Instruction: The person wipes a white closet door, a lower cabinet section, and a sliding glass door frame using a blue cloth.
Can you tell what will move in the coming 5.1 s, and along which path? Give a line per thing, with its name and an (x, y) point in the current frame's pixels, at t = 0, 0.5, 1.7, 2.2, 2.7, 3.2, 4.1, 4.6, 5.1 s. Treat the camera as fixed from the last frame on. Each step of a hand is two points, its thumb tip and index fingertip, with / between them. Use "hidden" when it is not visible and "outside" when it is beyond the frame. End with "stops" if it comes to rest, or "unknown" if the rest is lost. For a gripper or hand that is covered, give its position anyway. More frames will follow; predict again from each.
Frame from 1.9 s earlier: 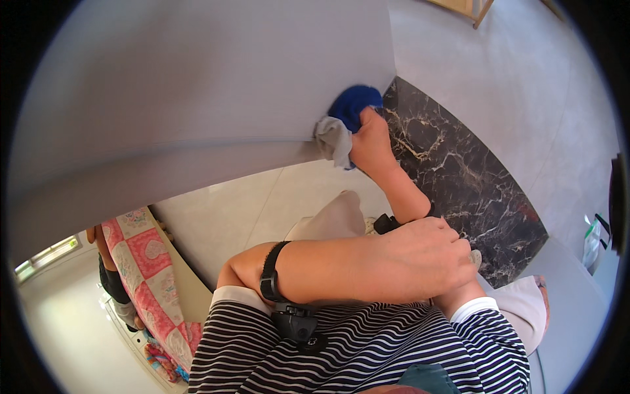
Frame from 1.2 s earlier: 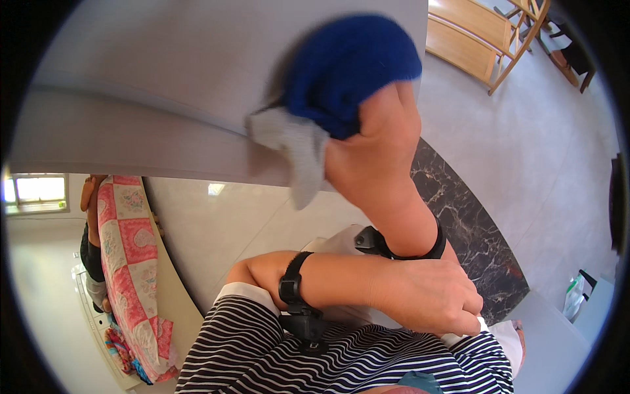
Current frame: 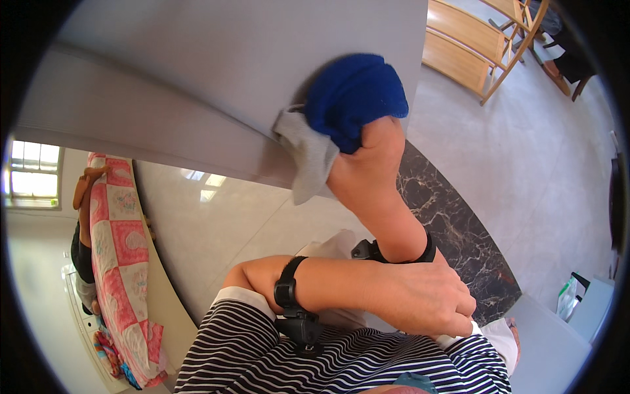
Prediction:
blue and gray cloth bundle: (340, 113) (342, 109) (246, 177) (284, 168) (376, 152) (349, 95) (382, 134) (223, 69) (174, 93)
left hand: (442, 332)/(455, 327) (437, 330)/(451, 322) (434, 327)/(452, 324) (436, 329)/(456, 326) (439, 310)/(453, 309) (410, 312)/(420, 299) (405, 305)/(411, 284) (417, 302)/(426, 282) (414, 303)/(427, 284)
right hand: (303, 127)/(325, 118) (303, 118)/(337, 111) (230, 148)/(232, 127) (276, 165)/(273, 146) (357, 147)/(362, 130) (348, 79)/(369, 49) (358, 129)/(367, 115) (205, 24)/outside (182, 62)/(154, 28)

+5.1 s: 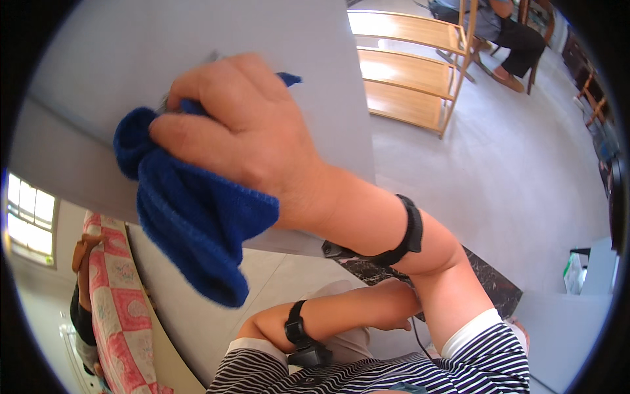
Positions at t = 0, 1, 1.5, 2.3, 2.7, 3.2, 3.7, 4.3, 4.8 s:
blue and gray cloth bundle: (197, 187) (369, 193) (374, 188) (370, 190) (367, 198) (347, 239) (415, 245) (400, 315) (400, 300)
left hand: (406, 328)/(414, 310) (390, 334)/(406, 313) (395, 330)/(418, 308) (393, 330)/(416, 308) (388, 331)/(411, 308) (387, 330)/(412, 307) (401, 271)/(426, 227) (383, 333)/(406, 318) (382, 323)/(405, 305)
right hand: (198, 166)/(179, 143) (365, 175)/(365, 169) (360, 181)/(369, 171) (384, 172)/(369, 168) (359, 187)/(362, 182) (340, 238)/(337, 233) (408, 256)/(395, 233) (427, 333)/(441, 338) (431, 353)/(433, 354)

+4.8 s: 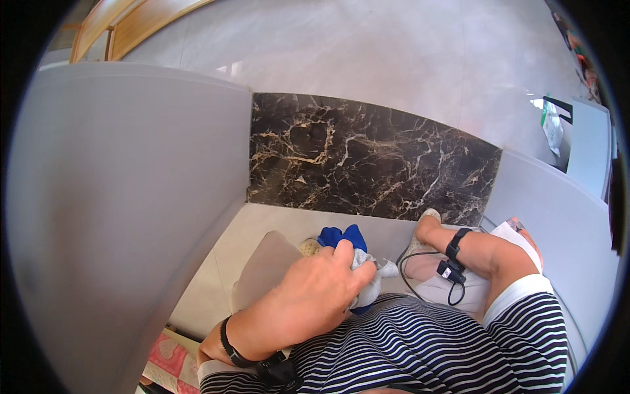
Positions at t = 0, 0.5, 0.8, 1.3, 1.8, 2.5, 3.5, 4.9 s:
blue and gray cloth bundle: (354, 262) (378, 253) (449, 262) (402, 314) hidden hidden hidden hidden
left hand: (345, 303)/(364, 271) (374, 299)/(382, 249) (438, 313)/(451, 252) (400, 324)/(406, 306) unknown
right hand: (420, 236)/(423, 234) (415, 232)/(423, 233) (409, 234)/(419, 232) (415, 208)/(415, 205) unknown

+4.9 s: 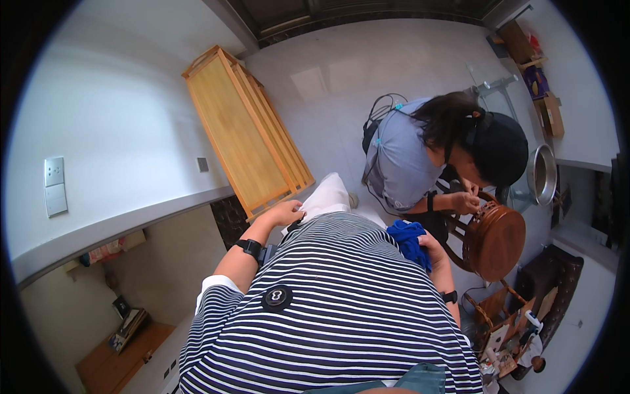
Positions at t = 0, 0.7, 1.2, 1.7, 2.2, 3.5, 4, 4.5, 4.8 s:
blue and gray cloth bundle: (408, 243) (395, 160) (387, 95) (365, 5) outside hidden hidden hidden hidden
left hand: (306, 215)/(301, 205) (290, 141)/(290, 149) (285, 89)/(282, 93) (272, 61)/(265, 64) (262, 55)/(257, 60) (206, 12)/(202, 13) unknown
right hand: (417, 239)/(400, 224) (404, 172)/(398, 168) (398, 91)/(387, 95) outside/(358, 2) outside unknown

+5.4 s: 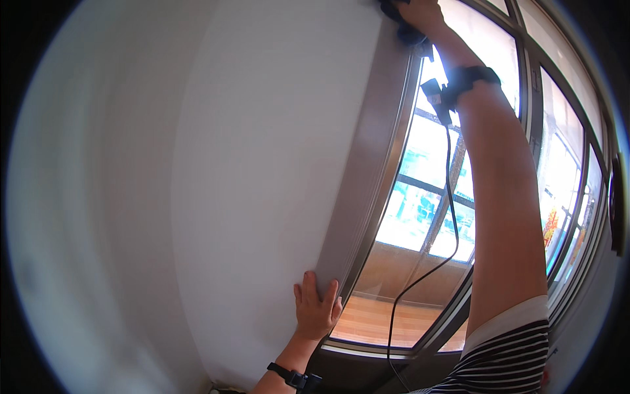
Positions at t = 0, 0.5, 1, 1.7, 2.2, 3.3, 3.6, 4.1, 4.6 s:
blue and gray cloth bundle: (402, 18) (395, 40) (383, 174) (398, 67) (350, 235) (376, 88) (366, 107) (381, 228) (381, 160)
left hand: (339, 299)/(334, 279) (336, 300)/(331, 280) (326, 299)/(316, 280) (320, 306)/(307, 287) (320, 303)/(309, 281) (318, 307)/(301, 287) (321, 306)/(304, 287) (322, 306)/(308, 286) (324, 306)/(312, 287)
right hand: (401, 3)/outside (394, 32)/(398, 20) (385, 183)/(393, 160) (405, 36)/(406, 32) (353, 241)/(350, 228) (378, 67)/(377, 68) (389, 65)/(391, 60) (378, 238)/(392, 211) (381, 166)/(383, 143)

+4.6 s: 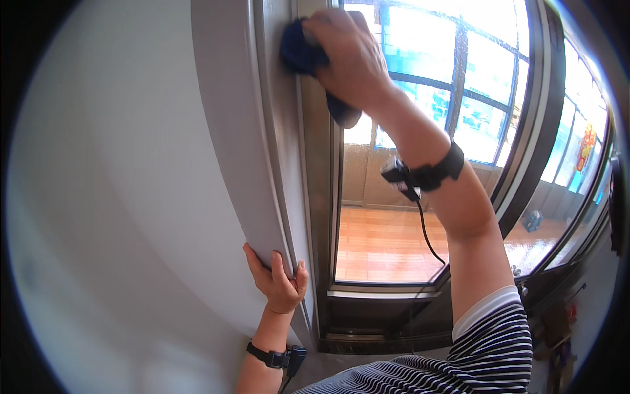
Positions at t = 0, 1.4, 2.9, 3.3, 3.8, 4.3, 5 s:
blue and gray cloth bundle: (315, 54) outside (327, 181) (334, 277) (328, 206) (326, 210) (326, 241)
right hand: (320, 63)/(305, 30) outside (334, 194)/(336, 165) (338, 280)/(335, 264) (328, 221)/(334, 199) (327, 224)/(336, 199) (328, 250)/(330, 229)

